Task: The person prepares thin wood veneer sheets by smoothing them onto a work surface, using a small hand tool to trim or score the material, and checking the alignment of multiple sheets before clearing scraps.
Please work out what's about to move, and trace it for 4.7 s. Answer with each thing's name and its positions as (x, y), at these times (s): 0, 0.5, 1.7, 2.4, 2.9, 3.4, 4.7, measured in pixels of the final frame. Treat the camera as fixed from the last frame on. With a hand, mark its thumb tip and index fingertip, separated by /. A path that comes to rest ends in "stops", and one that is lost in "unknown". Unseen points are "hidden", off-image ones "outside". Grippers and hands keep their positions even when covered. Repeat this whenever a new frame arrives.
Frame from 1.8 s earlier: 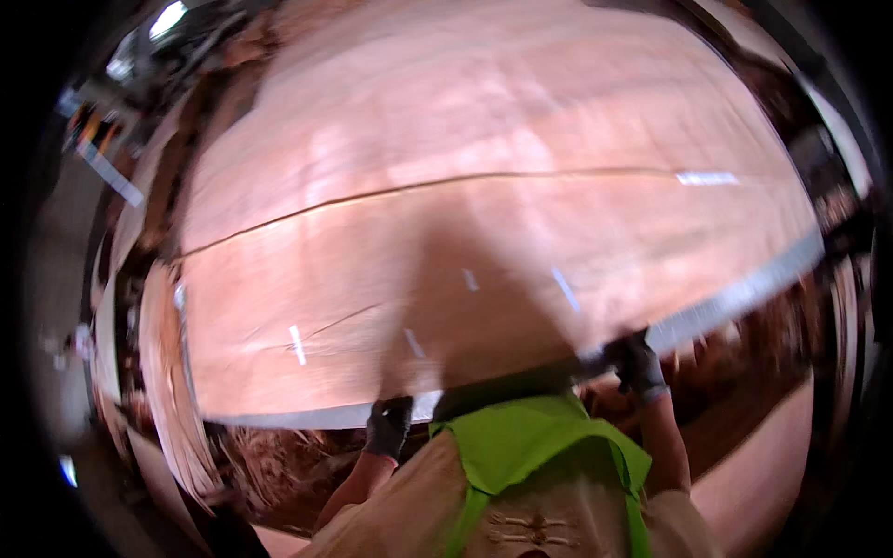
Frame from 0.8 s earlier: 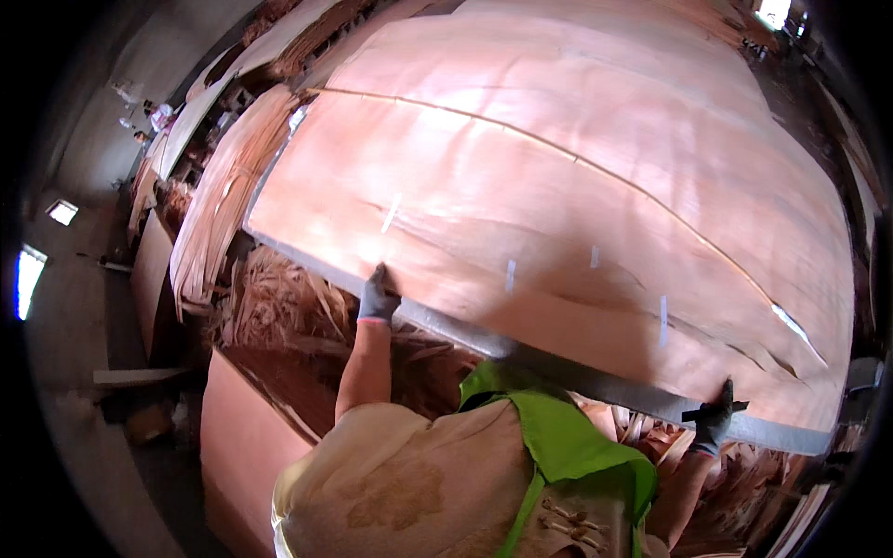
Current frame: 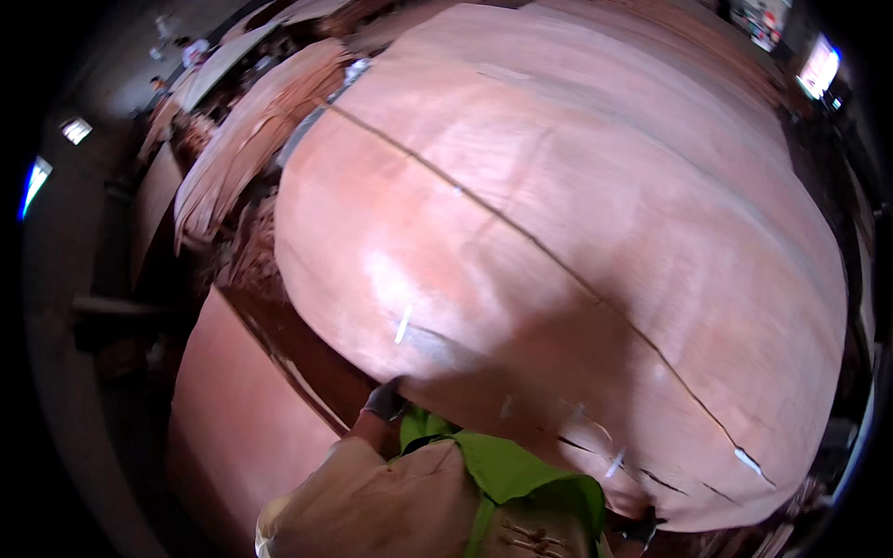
large veneer sheet with tape patches and a knot hole: (572, 230) (594, 246) (592, 277) (603, 298) (537, 234) (525, 188) (525, 188)
long thin bamboo stick: (547, 252) (540, 286) (511, 373) (503, 382) (591, 162) (586, 106) (586, 106)
small dark knife: (643, 525) (632, 441) (618, 462) (579, 486) (583, 451) (587, 401) (290, 208)
left hand: (406, 393)/(406, 383) (519, 284)/(540, 265) (464, 340)/(474, 333) (441, 340)/(446, 333) (565, 142)/(575, 122) (193, 421)/(122, 337) (159, 311)/(154, 310)
right hand: (662, 469)/(662, 465) (655, 425)/(643, 428) (648, 454)/(636, 447) (604, 471)/(595, 472) (580, 438)/(585, 435) (602, 379)/(604, 371) (284, 193)/(286, 194)

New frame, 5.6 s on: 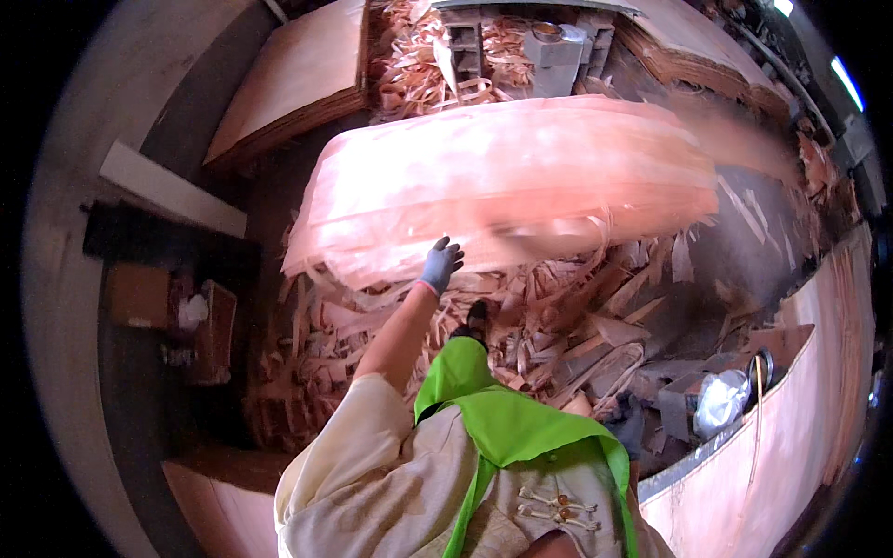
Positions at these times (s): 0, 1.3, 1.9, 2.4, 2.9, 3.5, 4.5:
small dark knife: (614, 413) (614, 197) (721, 323) outside outside outside hidden
long narrow veneer sheet: (495, 174) (561, 150) (582, 166) (613, 451) outside outside outside
left hand: (454, 244)/(447, 236) (424, 171)/(438, 176) (373, 98)/(387, 96) (532, 128)/(534, 98) (732, 426)/(733, 429) outside (727, 549)/(718, 550)
right hand: (635, 393)/(625, 395) (618, 177)/(616, 183) (721, 293)/(727, 296) outside outside outside unknown

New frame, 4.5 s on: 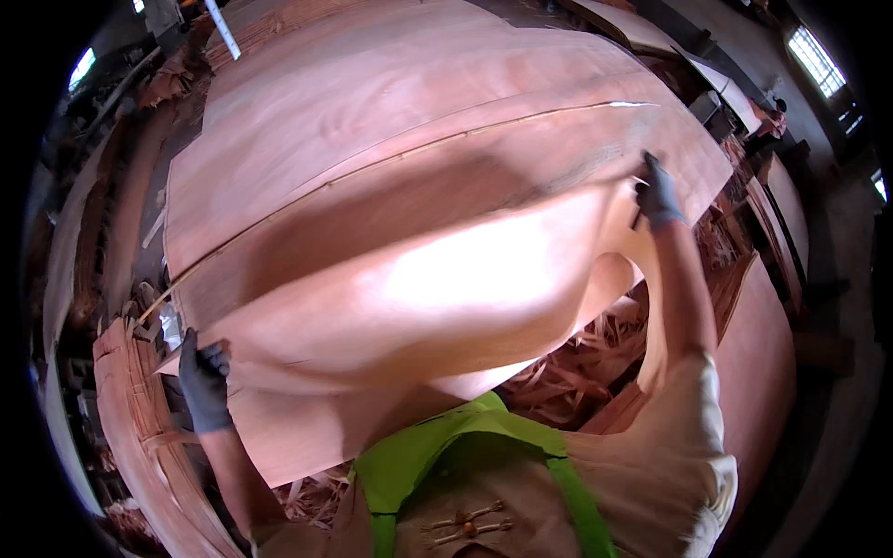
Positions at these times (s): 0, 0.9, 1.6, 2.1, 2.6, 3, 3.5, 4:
small dark knife: (643, 199) (575, 280) (569, 303) (566, 290) (575, 280) (578, 299) (572, 266) (596, 248)
long narrow veneer sheet: (440, 293) (467, 257) (473, 250) (493, 246) (483, 260) (492, 259) (410, 293) (389, 307)
left hand: (188, 330)/(203, 335) (318, 374)/(339, 367) (338, 344)/(357, 341) (350, 375)/(361, 375) (345, 397)/(348, 389) (299, 398)/(304, 388) (323, 403)/(326, 396) (285, 417)/(293, 416)
right hand: (646, 153)/(642, 159) (575, 247)/(568, 259) (561, 268)/(551, 287) (564, 259)/(557, 269) (570, 256)/(567, 259) (581, 264)/(570, 278) (556, 271)/(564, 266) (579, 235)/(568, 239)

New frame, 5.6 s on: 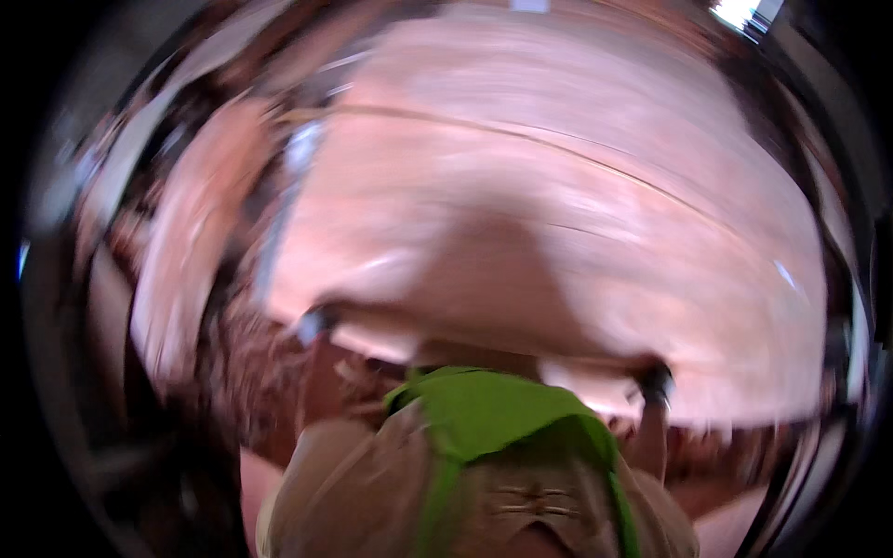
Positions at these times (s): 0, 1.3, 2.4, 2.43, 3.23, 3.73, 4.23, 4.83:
small dark knife: (643, 385) (501, 263) (347, 205) (354, 205) (508, 225) (588, 240) (678, 261) (716, 280)
long narrow veneer sheet: (502, 279) (428, 260) (429, 274) (433, 276) (507, 286) (559, 296) (599, 298) (665, 316)
left hand: (319, 300)/(311, 301) (331, 229)/(333, 222) (305, 214)/(302, 201) (305, 213)/(303, 201) (500, 235)/(483, 205) (493, 232)/(487, 202) (510, 227)/(504, 198) (652, 270)/(661, 246)
right hand: (641, 368)/(643, 374) (502, 269)/(496, 262) (357, 210)/(361, 208) (364, 210)/(367, 208) (520, 228)/(520, 226) (599, 242)/(598, 239) (680, 263)/(675, 254) (716, 280)/(713, 272)

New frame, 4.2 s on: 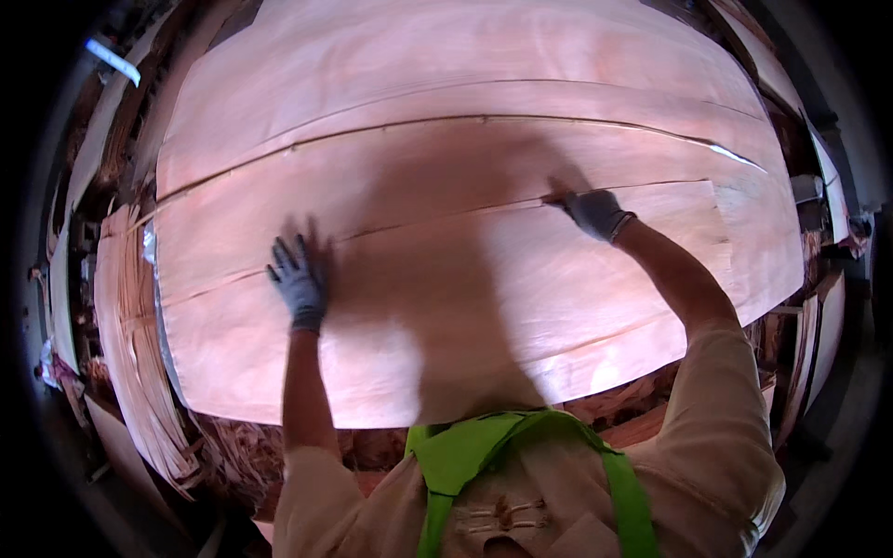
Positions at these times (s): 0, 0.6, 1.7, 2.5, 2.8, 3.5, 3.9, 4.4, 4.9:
small dark knife: (558, 201) (629, 201) (729, 168) (578, 401) (483, 347) (436, 267) (300, 307) (189, 335) (223, 328)
long narrow veneer sheet: (460, 286) (570, 265) (599, 253) (412, 246) (412, 246) (412, 246) (412, 246) (233, 343) (260, 328)
thin veneer strip: (433, 226) (433, 226) (433, 226) (395, 381) (228, 536) hidden hidden hidden hidden
left hand: (322, 255)/(298, 232) (522, 226)/(524, 192) (533, 224)/(532, 180) (331, 360)/(369, 317) (252, 539)/(243, 541) (296, 407)/(293, 396) (196, 337)/(195, 330) (182, 345)/(178, 345) (185, 336)/(182, 338)
right hand: (561, 203)/(552, 191) (627, 203)/(622, 190) (732, 175)/(734, 173) (556, 420)/(555, 412) (477, 362)/(472, 344) (430, 288)/(426, 269) (304, 317)/(298, 305) (192, 337)/(195, 333) (227, 328)/(232, 323)

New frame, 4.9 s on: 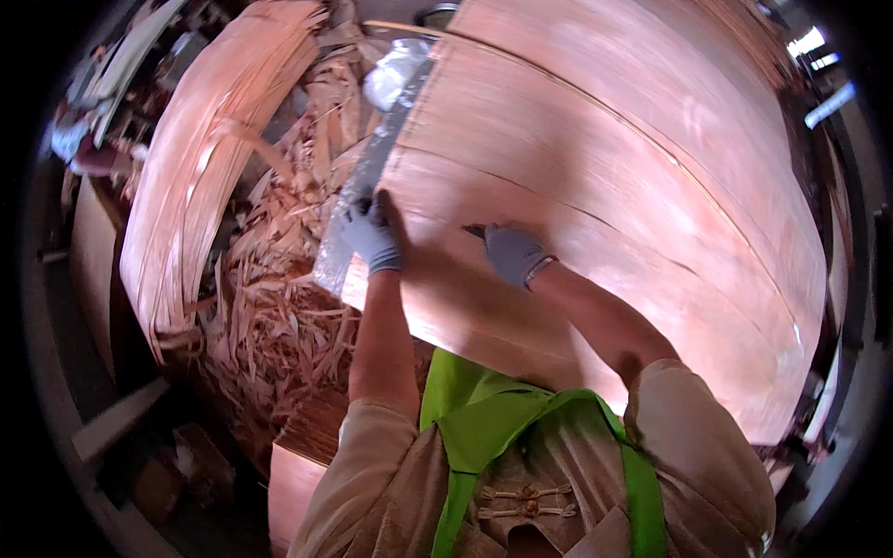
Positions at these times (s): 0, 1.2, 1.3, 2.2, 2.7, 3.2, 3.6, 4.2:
small dark knife: (479, 232) (724, 337) (728, 342) (756, 353) (775, 360) (772, 349) (788, 391) (737, 314)
long narrow veneer sheet: (544, 265) (625, 311) (623, 311) (693, 347) (701, 348) (701, 344) (667, 296) (667, 296)
left hand: (387, 200)/(370, 198) (555, 261)/(553, 237) (553, 260)/(551, 235) (714, 334)/(729, 317) (716, 336)/(730, 317) (719, 336)/(732, 317) (722, 337)/(732, 323) (677, 382)/(699, 365)
right hand: (493, 237)/(497, 234) (725, 342)/(719, 333) (731, 348)/(723, 339) (756, 356)/(755, 345) (780, 362)/(779, 362) (771, 352)/(769, 348) (782, 393)/(784, 391) (729, 323)/(728, 323)

